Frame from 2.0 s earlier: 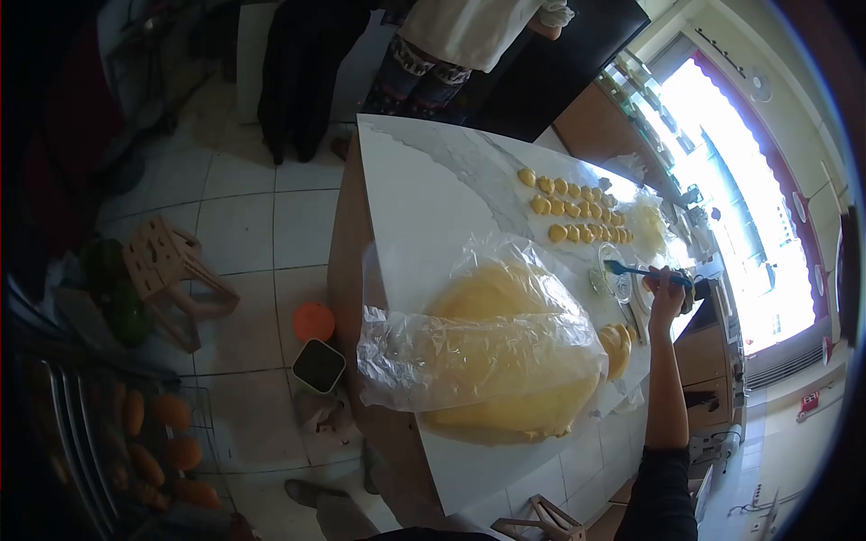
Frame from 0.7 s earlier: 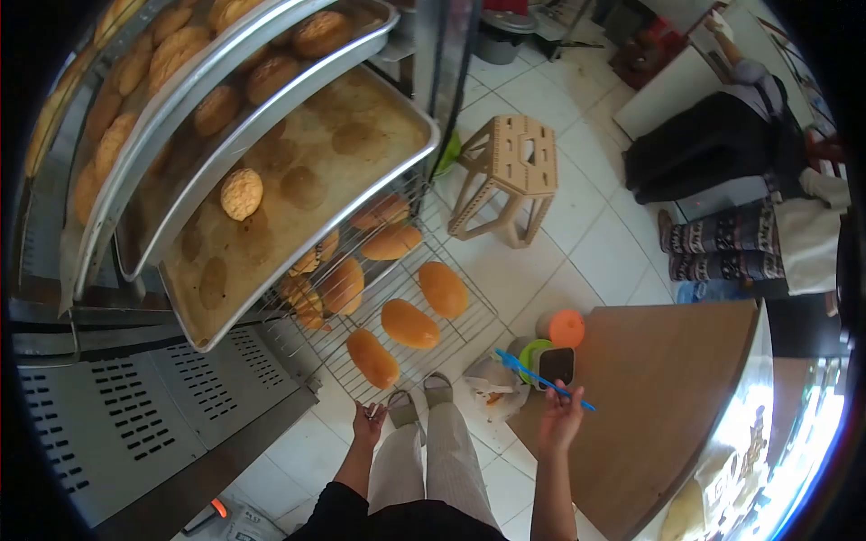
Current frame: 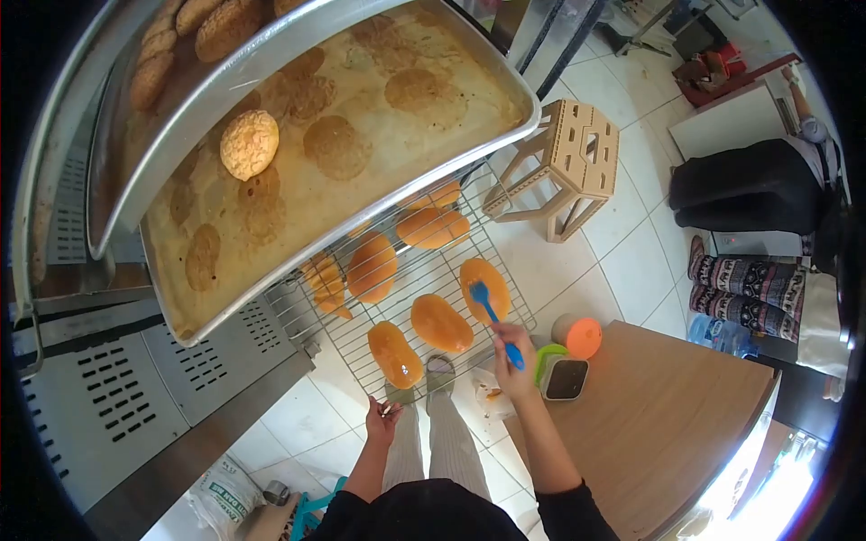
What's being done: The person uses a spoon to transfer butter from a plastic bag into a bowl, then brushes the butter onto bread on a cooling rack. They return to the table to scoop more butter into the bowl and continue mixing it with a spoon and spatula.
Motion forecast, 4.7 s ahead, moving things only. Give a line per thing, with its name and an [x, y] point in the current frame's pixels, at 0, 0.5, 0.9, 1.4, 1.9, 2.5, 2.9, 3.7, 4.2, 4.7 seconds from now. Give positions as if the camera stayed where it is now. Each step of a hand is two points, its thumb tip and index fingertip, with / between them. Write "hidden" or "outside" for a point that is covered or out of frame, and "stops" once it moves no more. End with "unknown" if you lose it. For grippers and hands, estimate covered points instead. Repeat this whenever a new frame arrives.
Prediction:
blue silicone pastry brush: [495, 322] [493, 325] [514, 355] [533, 344] [527, 331] [540, 342] [529, 348] [509, 284] [564, 410] hidden
left hand: [368, 395]/[381, 402] [369, 394]/[380, 402] [369, 394]/[380, 403] [371, 394]/[383, 402] [371, 393]/[381, 399] [370, 393]/[381, 402] [370, 393]/[380, 403] [371, 392]/[381, 402] [371, 390]/[378, 391] [367, 379]/[376, 373]
right hand: [498, 337]/[503, 336] [492, 349]/[495, 340] [515, 364]/[519, 362] [544, 344]/[540, 347] [548, 331]/[545, 334] [567, 344]/[562, 346] [550, 353]/[547, 355] [536, 288]/[531, 289] [589, 422]/[582, 423] unknown

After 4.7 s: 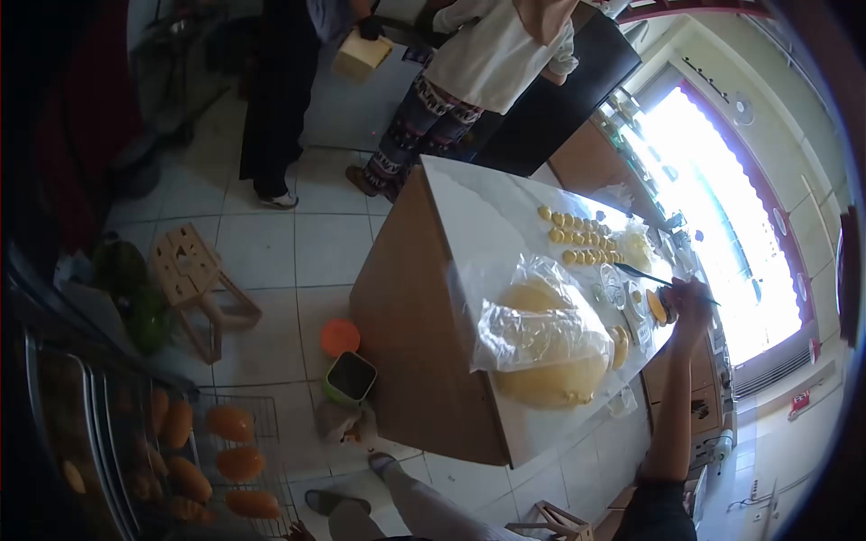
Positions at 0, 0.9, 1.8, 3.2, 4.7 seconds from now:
blue silicone pastry brush: [656, 279] [644, 289] [179, 437] [170, 436] [193, 429]
left hand: [279, 525]/[281, 517] [282, 529]/[285, 519] [292, 535]/[299, 529] stops
right hand: [690, 280]/[680, 282] [670, 286]/[664, 286] [186, 425]/[188, 430] [173, 428]/[173, 432] [200, 436]/[201, 437]

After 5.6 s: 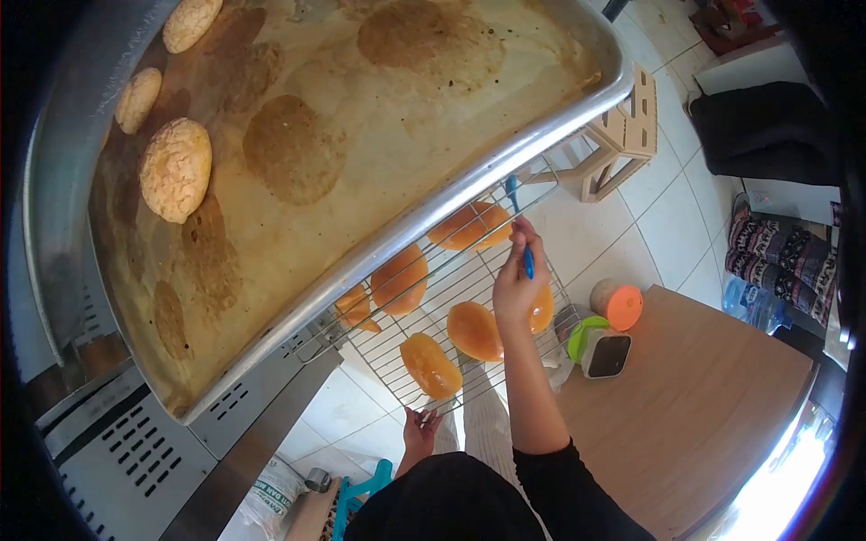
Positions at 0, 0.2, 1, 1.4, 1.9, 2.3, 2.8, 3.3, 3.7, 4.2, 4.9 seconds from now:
blue silicone pastry brush: [520, 222] [461, 241] [494, 233] [505, 218] [544, 209] [502, 216] [490, 236] [426, 335] [425, 364] [398, 364] [417, 264]
right hand: [515, 235]/[510, 226] [467, 253]/[465, 247] [501, 243]/[495, 242] [526, 229]/[516, 228] [560, 213]/[549, 213] [528, 228]/[518, 226] [489, 256]/[483, 253] [438, 364]/[432, 354] [444, 378]/[434, 367] [419, 377]/[405, 373] [419, 268]/[415, 267]

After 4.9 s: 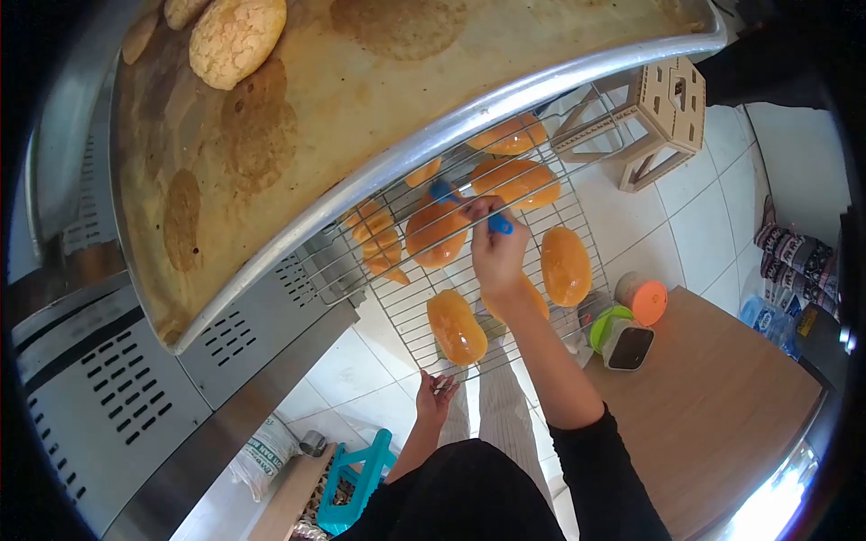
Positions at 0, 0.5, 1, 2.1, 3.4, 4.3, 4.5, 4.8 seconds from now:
blue silicone pastry brush: [470, 207] [466, 224] [450, 285] hidden hidden [521, 375] [465, 322] [427, 287]
wire cooling rack with bread rolls: [463, 233] [464, 229] [459, 214] [434, 176] [434, 176] [432, 212] [435, 231] [453, 266]
left hand: [421, 369]/[433, 376] [422, 369]/[434, 376] [411, 353]/[423, 365] unknown
right hand: [471, 211]/[467, 210] [475, 237]/[470, 235] [463, 315]/[460, 310] unknown

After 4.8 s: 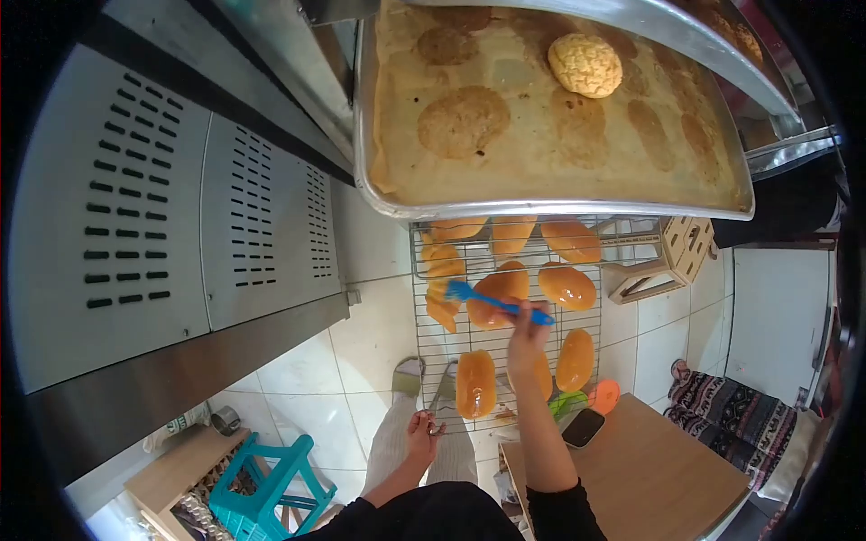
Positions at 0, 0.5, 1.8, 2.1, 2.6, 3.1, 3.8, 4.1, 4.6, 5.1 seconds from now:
blue silicone pastry brush: [497, 303] [484, 299] [453, 367] [446, 351] [488, 422] outside outside outside outside outside
wire cooling rack with bread rolls: [507, 298] [506, 304] [504, 297] [508, 283] [534, 234] [542, 222] stops
left hand: [425, 410]/[428, 412] [425, 413]/[429, 415] [419, 409]/[423, 410] [416, 395]/[419, 397] [413, 302]/[418, 300] [383, 306]/[387, 297] [440, 539]/[447, 520] outside outside outside
right hand: [523, 301]/[520, 304] [521, 294]/[518, 297] [455, 382]/[453, 373] [446, 380]/[445, 372] [486, 447]/[489, 451] outside outside outside outside outside

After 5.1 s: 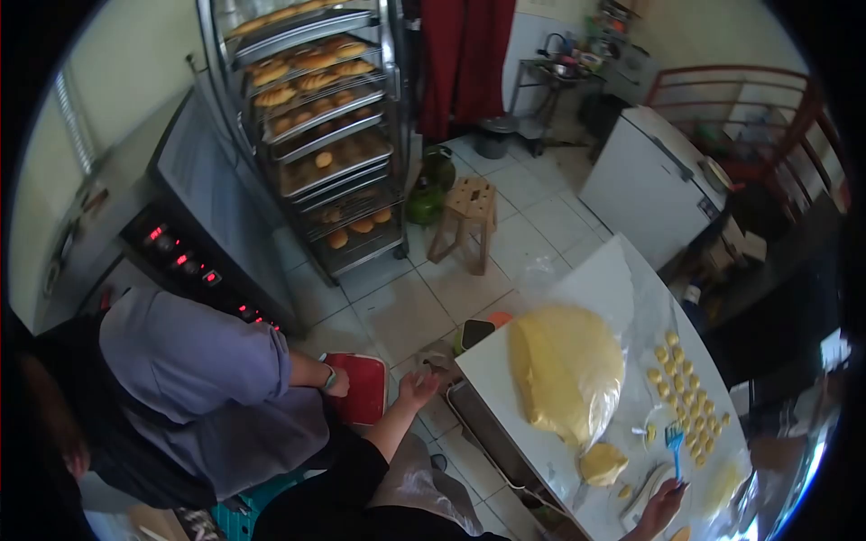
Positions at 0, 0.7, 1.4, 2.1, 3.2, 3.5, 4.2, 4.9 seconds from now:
blue silicone pastry brush: [677, 460] [425, 348] [415, 282] [392, 249] [353, 251] [366, 223] [340, 242] [344, 231]
wire cooling rack with bread rolls: [349, 216] [349, 216] [346, 214] [360, 258] [363, 268] stops
left hand: [410, 369]/[418, 369] [332, 322]/[337, 322] [352, 249]/[355, 247] [379, 332]/[385, 330] [385, 338]/[390, 337] stops
right hand: [686, 484]/[682, 479] [476, 343]/[467, 333] [430, 277]/[423, 282] [409, 241]/[406, 245] [359, 251]/[359, 249] [372, 221]/[373, 222] [345, 246]/[344, 245] [354, 226]/[356, 227]

